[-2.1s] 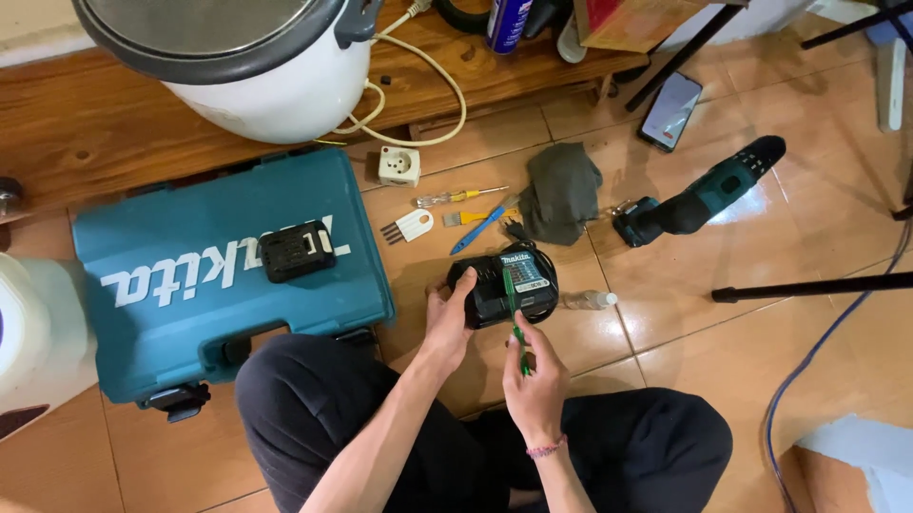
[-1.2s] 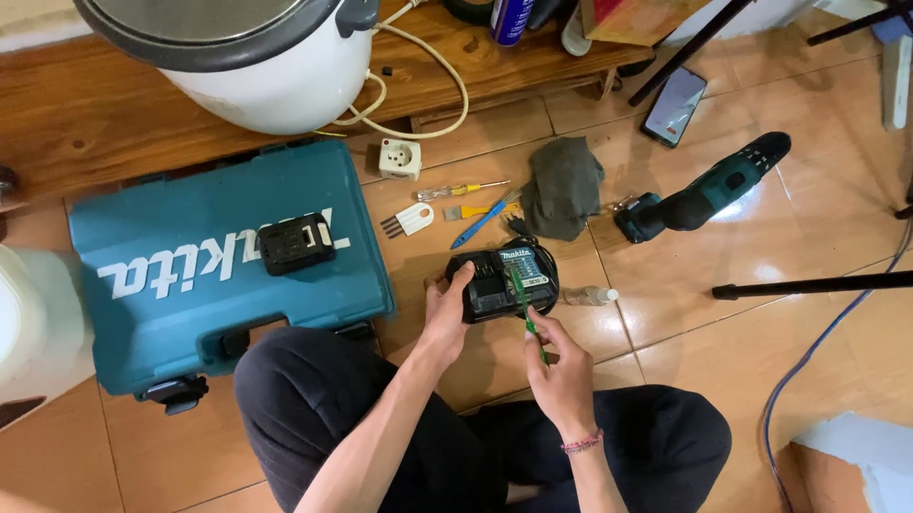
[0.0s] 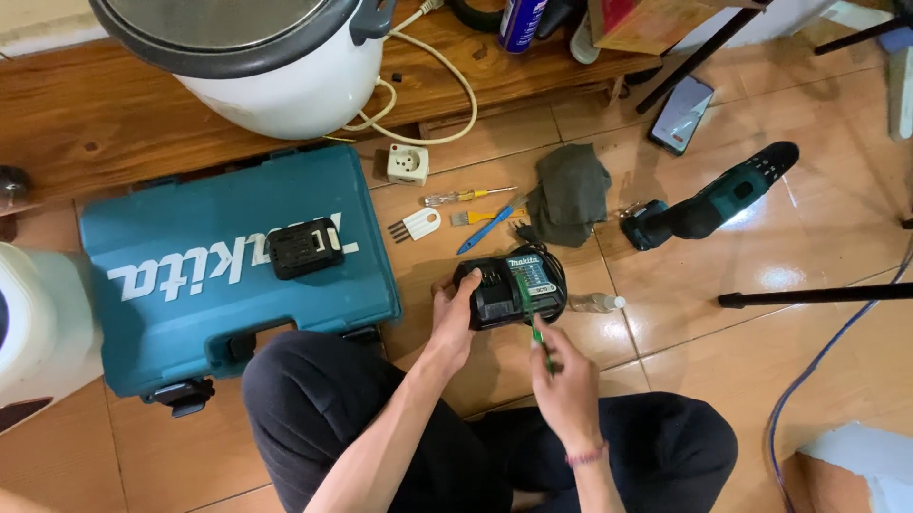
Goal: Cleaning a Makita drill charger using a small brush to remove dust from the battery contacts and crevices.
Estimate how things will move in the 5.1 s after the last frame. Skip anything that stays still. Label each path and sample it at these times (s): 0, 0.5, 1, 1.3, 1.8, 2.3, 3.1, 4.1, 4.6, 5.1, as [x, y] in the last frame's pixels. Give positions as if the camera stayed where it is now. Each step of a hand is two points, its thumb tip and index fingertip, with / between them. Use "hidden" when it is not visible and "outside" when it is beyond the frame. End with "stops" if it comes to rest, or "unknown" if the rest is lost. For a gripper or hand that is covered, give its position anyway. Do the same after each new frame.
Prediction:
green toothbrush: [535, 322] [528, 334] [547, 335] [547, 332] [548, 333] [543, 334] [544, 334] [544, 330] [512, 343] [512, 343]
left hand: [471, 275]/[464, 276] [455, 275]/[477, 284] stops
right hand: [533, 349]/[531, 317] [526, 358]/[526, 332] [541, 357]/[545, 327] [543, 353]/[546, 326] [543, 353]/[548, 324] [540, 353]/[541, 330] [540, 354]/[543, 330] [539, 352]/[543, 323] [516, 366]/[511, 342] [515, 365]/[510, 341]

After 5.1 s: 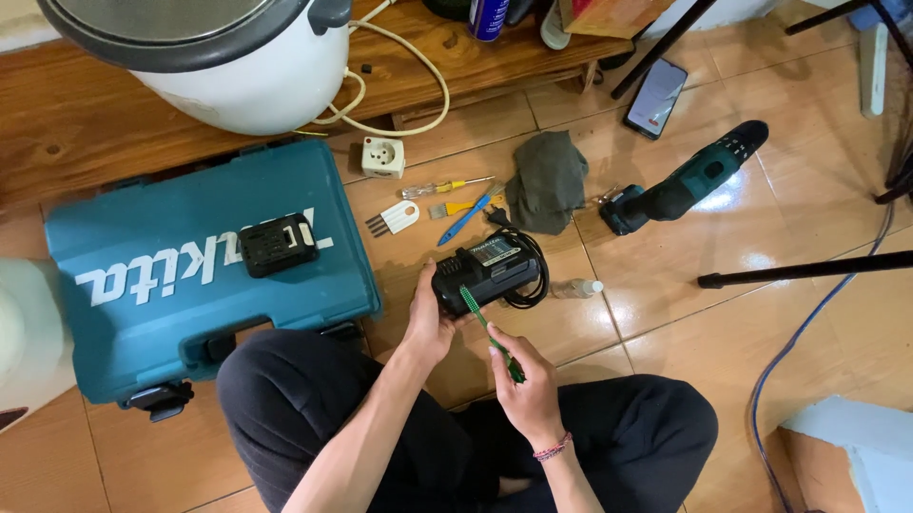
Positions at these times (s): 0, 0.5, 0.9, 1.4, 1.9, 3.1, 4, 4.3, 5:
green toothbrush: [489, 332] [489, 333] [489, 333] [489, 332] [490, 333] [520, 323] [527, 321] stops
right hand: [493, 353]/[487, 329] [492, 352]/[486, 329] [491, 353]/[486, 328] [493, 354]/[486, 329] [493, 354]/[487, 328] [518, 344]/[520, 318] [526, 345]/[525, 317] stops

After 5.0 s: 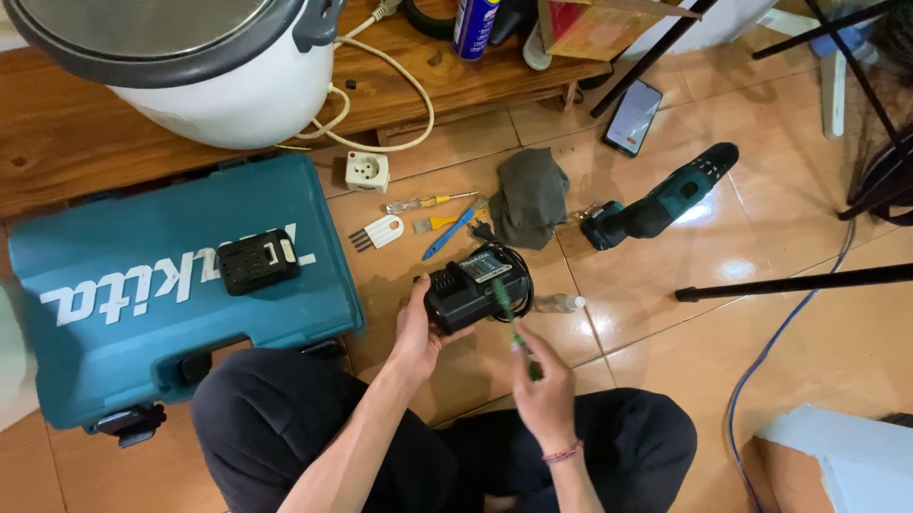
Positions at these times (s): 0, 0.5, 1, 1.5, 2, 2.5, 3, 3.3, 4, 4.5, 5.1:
green toothbrush: [515, 329] [511, 331] [512, 332] [489, 346] [504, 338] [518, 326] [528, 322] [482, 348] [527, 322] [512, 330] [474, 361]
right hand: [511, 352]/[513, 323] [510, 355]/[507, 325] [510, 353]/[510, 328] [486, 368]/[486, 343] [500, 362]/[503, 334] [515, 350]/[517, 322] [523, 343]/[526, 316] [482, 370]/[478, 344] [526, 347]/[528, 317] [512, 355]/[513, 327] [481, 380]/[473, 357]

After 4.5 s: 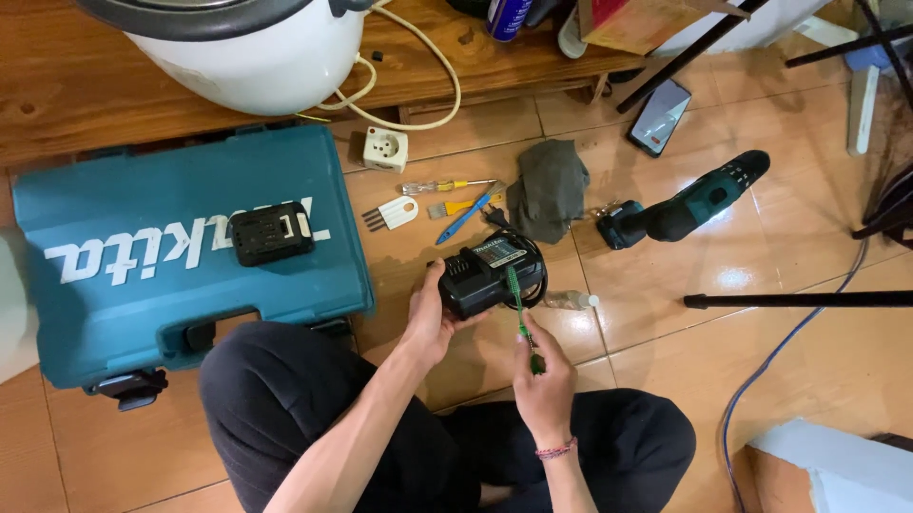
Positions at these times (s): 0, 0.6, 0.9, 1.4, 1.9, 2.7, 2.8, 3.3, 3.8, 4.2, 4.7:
green toothbrush: [522, 321] [482, 349] [529, 323] [547, 314] [546, 307] [549, 307] [529, 312] [535, 314] [499, 313] [508, 322] [489, 318]
right hand: [520, 346]/[523, 318] [488, 368]/[482, 345] [524, 346]/[530, 319] [542, 338]/[546, 309] [542, 333]/[545, 305] [551, 331]/[545, 304] [534, 335]/[528, 307] [538, 338]/[536, 312] [501, 337]/[497, 307] [513, 349]/[509, 317] [495, 344]/[487, 312]

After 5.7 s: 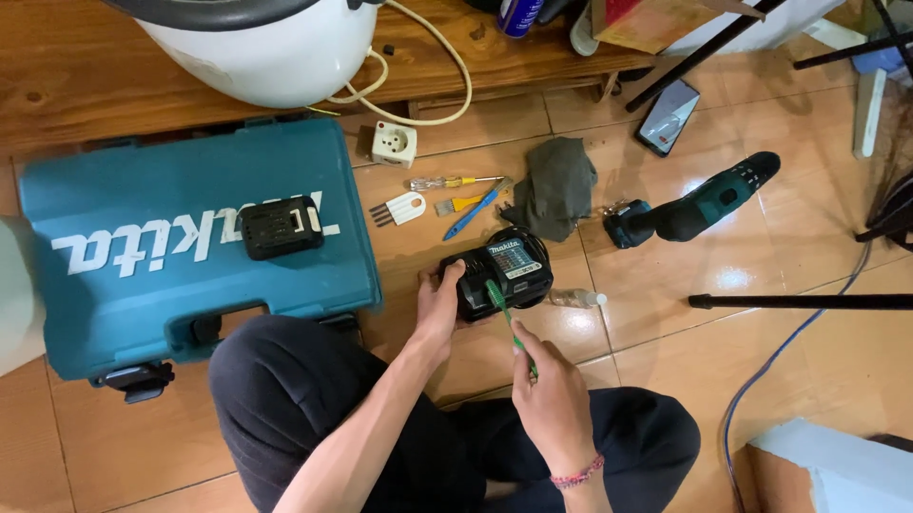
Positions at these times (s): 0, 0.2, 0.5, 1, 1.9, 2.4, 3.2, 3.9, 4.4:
black Makita battery charger: [496, 275] [495, 276] [498, 275] [496, 276] [494, 275] [495, 276] [496, 270] [453, 285] [474, 275]
green toothbrush: [511, 328] [520, 319] [507, 311] [508, 316] [512, 312] [510, 314] [534, 312] [563, 304] [542, 311]
left hand: [457, 264]/[452, 265] [458, 264]/[452, 267] [460, 266]/[453, 267] [459, 267]/[453, 267] [463, 264]/[454, 262] [461, 269]/[450, 261] [485, 300]/[460, 238] [410, 254]/[445, 253] [428, 248]/[468, 249]
right hand: [518, 358]/[513, 324] [527, 346]/[520, 314] [512, 338]/[507, 306] [513, 343]/[509, 310] [517, 339]/[512, 307] [513, 339]/[511, 310] [534, 341]/[534, 310] [542, 332]/[562, 297] [525, 338]/[535, 304]

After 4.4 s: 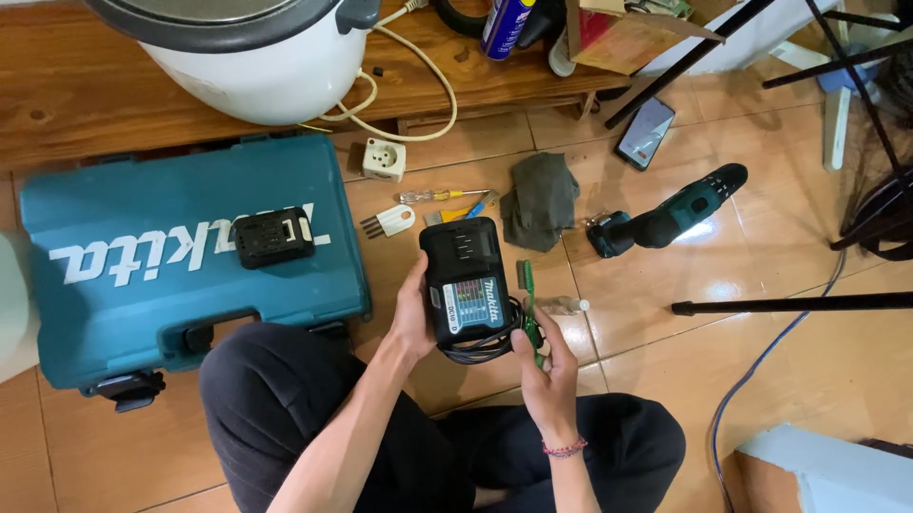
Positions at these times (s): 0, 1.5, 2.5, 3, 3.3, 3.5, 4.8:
black Makita battery charger: [465, 281] [474, 297] [475, 295] [475, 297] [473, 301] stops
green toothbrush: [531, 312] [532, 296] [521, 291] [522, 294] [539, 290] [531, 291] [540, 276]
left hand: [420, 254]/[459, 256] [450, 246]/[443, 262] [436, 262]/[467, 276] [435, 263]/[460, 270] [444, 253]/[444, 266] [444, 252]/[458, 269] [438, 260]/[453, 269]
right hand: [514, 338]/[524, 307] [532, 309]/[529, 286] [519, 311]/[522, 286] [520, 319]/[521, 293] [541, 310]/[540, 289] [540, 304]/[529, 282] [560, 284]/[534, 270]

